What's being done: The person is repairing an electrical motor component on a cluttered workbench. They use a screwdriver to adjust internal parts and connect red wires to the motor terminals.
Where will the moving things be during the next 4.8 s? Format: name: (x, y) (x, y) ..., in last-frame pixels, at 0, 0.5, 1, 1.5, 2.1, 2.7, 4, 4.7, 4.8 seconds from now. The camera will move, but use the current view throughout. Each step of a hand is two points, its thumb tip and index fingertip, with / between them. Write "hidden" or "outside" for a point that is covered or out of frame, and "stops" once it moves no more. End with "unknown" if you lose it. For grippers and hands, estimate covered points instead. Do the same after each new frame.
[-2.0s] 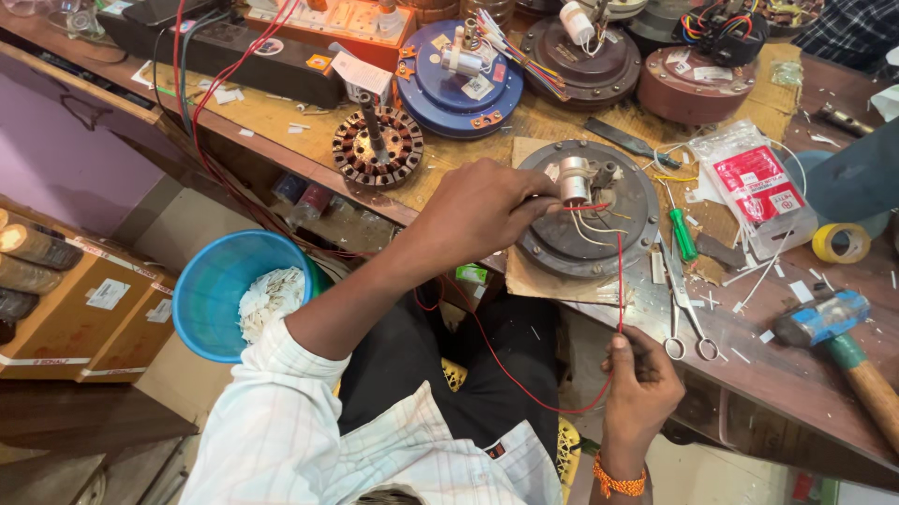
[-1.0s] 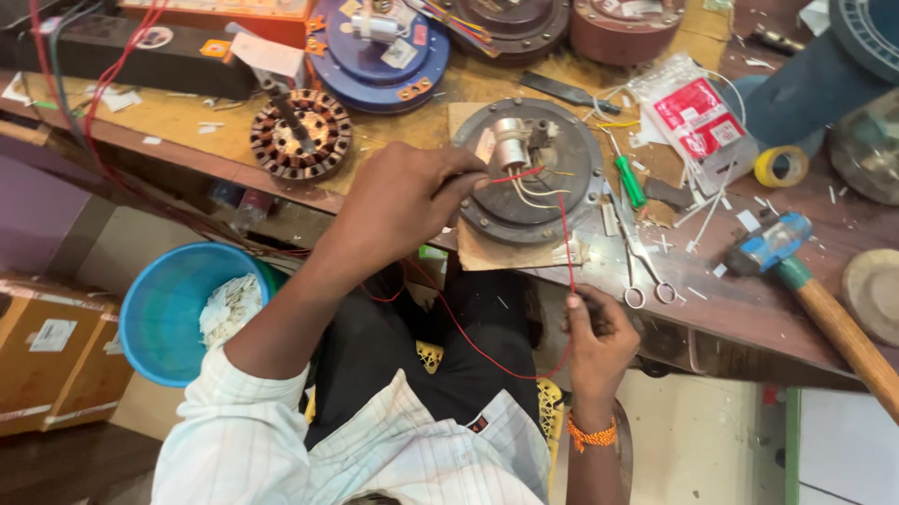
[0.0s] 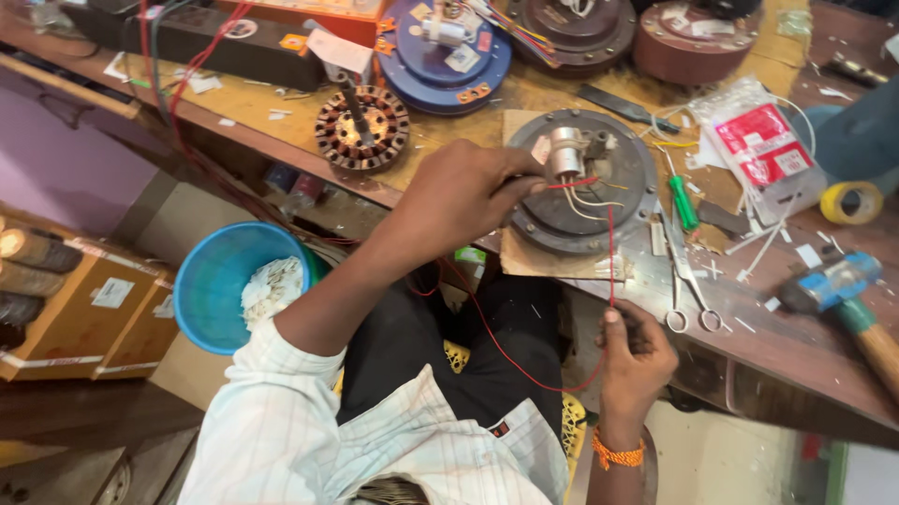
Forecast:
red test lead wire: (565, 185) (568, 183) (559, 208) (574, 214) (574, 231) (580, 213) (574, 221) stops
red test lead wire: (612, 299) (615, 297) (643, 306) (631, 308) (624, 306) (618, 300) (626, 290) (639, 292) (642, 289)
left hand: (541, 186)/(539, 175) (546, 187)/(548, 172) (527, 216)/(527, 199) (555, 225)/(545, 215) (551, 243)/(538, 237) (560, 228)/(544, 222) (552, 238)/(536, 235) (547, 241)/(527, 242) (535, 247)/(527, 242)
right hand: (611, 313)/(615, 302) (614, 310)/(617, 299) (638, 319)/(640, 310) (630, 319)/(633, 311) (624, 315)/(626, 307) (617, 311)/(621, 302) (627, 301)/(628, 292) (639, 302)/(639, 294) (640, 302)/(640, 293)

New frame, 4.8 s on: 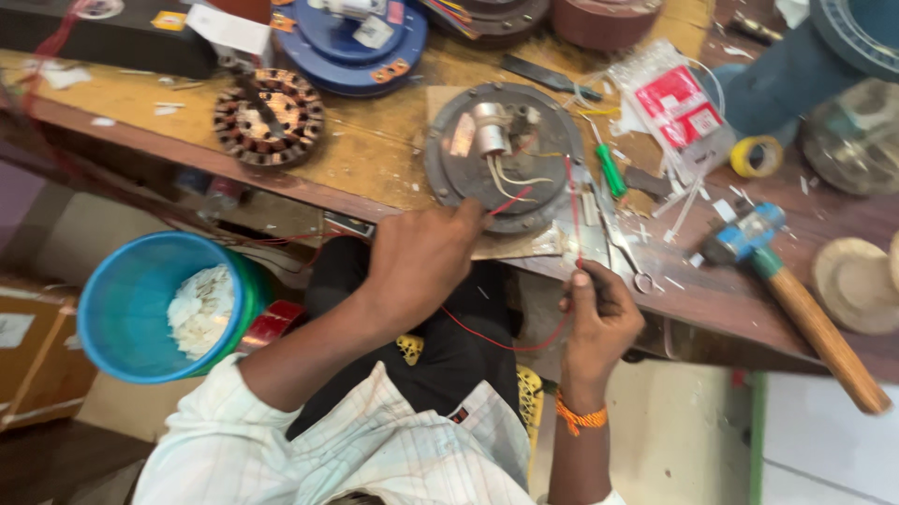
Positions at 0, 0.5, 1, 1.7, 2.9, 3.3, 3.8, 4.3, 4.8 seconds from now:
red test lead wire: (506, 205) (508, 194) (509, 194) (511, 192) (501, 223) (498, 209) (518, 218) (493, 240) (486, 230)
red test lead wire: (580, 261) (584, 252) (585, 251) (591, 251) (606, 286) (622, 293) (619, 293) (584, 296) (583, 299)
left hand: (472, 232)/(463, 227) (473, 221)/(470, 213) (481, 217)/(473, 212) (483, 216)/(475, 210) (484, 242)/(467, 239) (483, 227)/(463, 225) (501, 237)/(483, 234) (476, 267)/(460, 262) (466, 253)/(450, 250)
right hand: (580, 274)/(579, 265) (582, 262)/(584, 253) (585, 262)/(587, 253) (590, 263)/(593, 254) (612, 294)/(616, 285) (623, 302)/(631, 288) (618, 300)/(626, 287) (586, 308)/(591, 290) (583, 309)/(590, 292)

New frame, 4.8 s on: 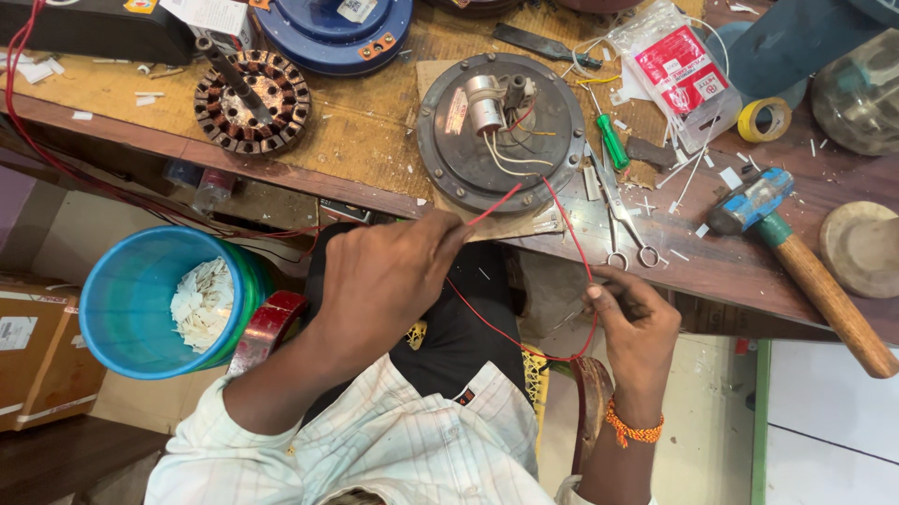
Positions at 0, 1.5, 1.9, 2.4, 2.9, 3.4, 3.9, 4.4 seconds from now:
red test lead wire: (487, 210) (515, 186) stops
red test lead wire: (590, 278) (578, 279) (576, 276) (576, 277) (573, 276) (572, 275) stops
left hand: (467, 235)/(450, 233) (505, 210)/(481, 205) (509, 207)/(484, 200) (507, 204)/(482, 194) (501, 201)/(481, 192) (501, 202)/(479, 194) (499, 202)/(477, 196) (503, 204)/(474, 203)
right hand: (590, 288)/(597, 270) (579, 293)/(581, 267) (580, 291)/(582, 265) (579, 292)/(581, 266) (577, 291)/(578, 265) (574, 290)/(576, 265) (569, 289)/(571, 263) (569, 289)/(569, 263)

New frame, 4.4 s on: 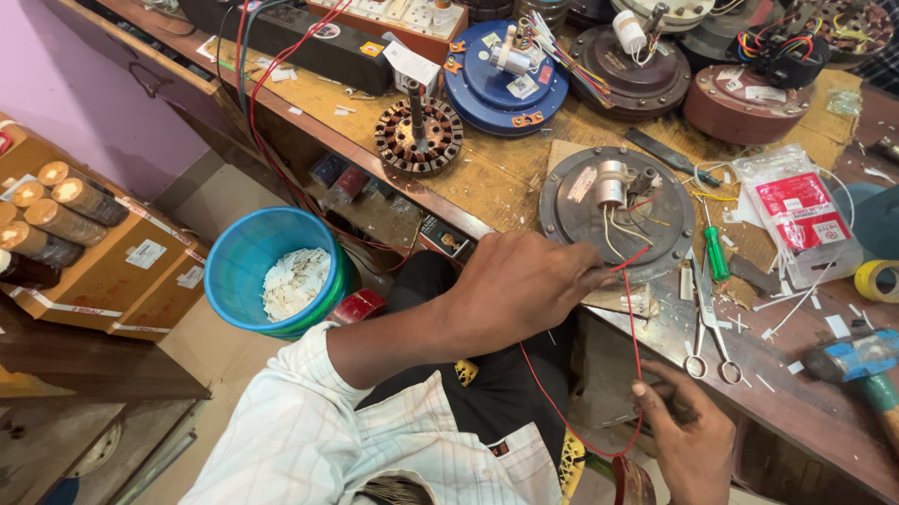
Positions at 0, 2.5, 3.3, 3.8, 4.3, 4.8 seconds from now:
red test lead wire: (627, 262) (544, 355) stops
red test lead wire: (639, 375) (743, 487) stops
right hand: (638, 390)/(644, 365) outside (635, 301)/(624, 296) (664, 250)/(652, 243) (642, 258)/(637, 248) (681, 317)/(665, 310)

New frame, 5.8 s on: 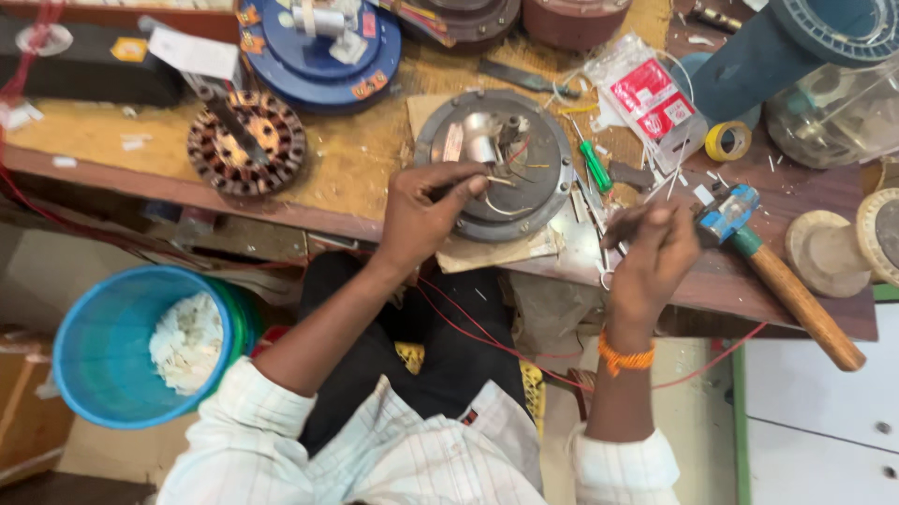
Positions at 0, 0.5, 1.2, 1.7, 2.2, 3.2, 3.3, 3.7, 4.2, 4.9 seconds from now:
grey fan motor with capacitor: (493, 163) (495, 162) (495, 159) (494, 162) (496, 160) (518, 155) (518, 156) (516, 155) stops
left hand: (481, 183)/(483, 169) (472, 173)/(475, 160) (533, 172)/(531, 163) (532, 171)/(534, 161) (517, 178)/(533, 163) (528, 172)/(534, 163) (527, 172)/(546, 156) (532, 170)/(542, 158) (527, 178)/(541, 166) (532, 175)/(546, 160)
right hand: (649, 204)/(622, 223) (533, 192)/(533, 179) (556, 175)/(563, 168) (555, 175)/(560, 170) (555, 173)/(557, 177) (572, 166)/(563, 170) (576, 162)/(563, 168) (556, 182)/(570, 160) (560, 174)/(560, 171) (563, 164)/(562, 165)

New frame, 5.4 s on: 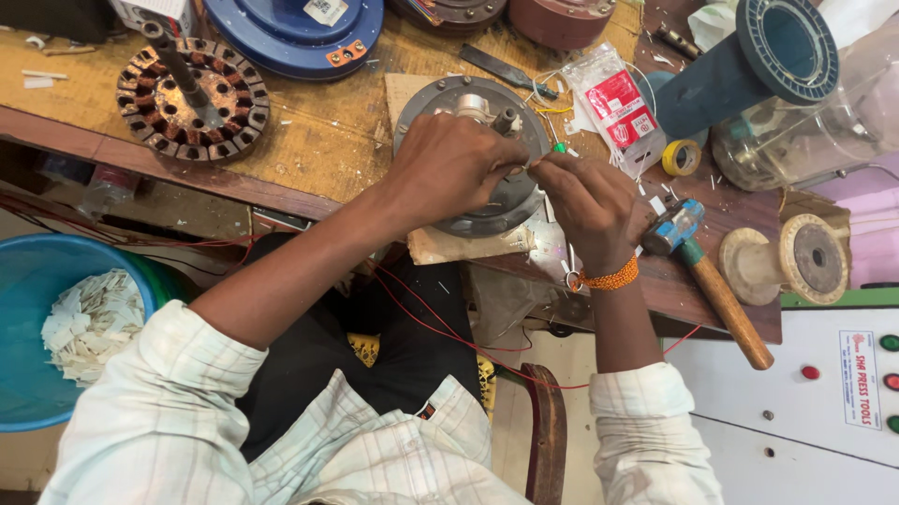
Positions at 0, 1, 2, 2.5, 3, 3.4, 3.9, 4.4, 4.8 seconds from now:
left hand: (508, 171)/(522, 160) (502, 168)/(516, 135) (491, 193)/(506, 171) (481, 189)/(499, 172) (476, 198)/(501, 171) (491, 187)/(501, 169) (490, 197)/(508, 170) (479, 194)/(502, 169) (476, 198)/(505, 166)
right hand: (536, 173)/(541, 165) (561, 175)/(539, 174) (513, 197)/(518, 189) (513, 189)/(518, 179) (514, 189)/(500, 193) (511, 198)/(528, 183) (519, 194)/(510, 202) (521, 191)/(523, 185) (516, 197)/(530, 188)

